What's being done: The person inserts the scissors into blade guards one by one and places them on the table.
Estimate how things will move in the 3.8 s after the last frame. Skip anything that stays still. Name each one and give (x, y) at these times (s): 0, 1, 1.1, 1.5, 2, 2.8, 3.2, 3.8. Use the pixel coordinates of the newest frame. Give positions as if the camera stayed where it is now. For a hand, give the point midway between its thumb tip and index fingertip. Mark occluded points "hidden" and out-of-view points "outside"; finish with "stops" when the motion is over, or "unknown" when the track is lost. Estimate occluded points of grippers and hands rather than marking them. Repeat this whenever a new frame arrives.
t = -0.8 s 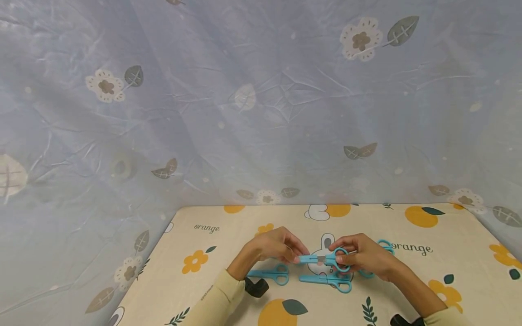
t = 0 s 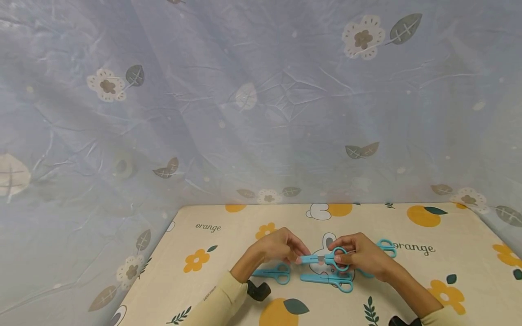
light blue scissors: (334, 259) (333, 264) (333, 263) (333, 264) (332, 263) (329, 259) (326, 245) (322, 240)
light blue blade guard: (309, 259) (311, 264) (312, 264) (312, 264) (313, 263) (313, 260) (310, 246) (306, 239)
left hand: (303, 258) (306, 262) (306, 262) (307, 262) (308, 261) (308, 259) (305, 245) (298, 236)
right hand: (329, 252) (328, 257) (328, 257) (328, 257) (327, 257) (322, 254) (321, 240) (319, 234)

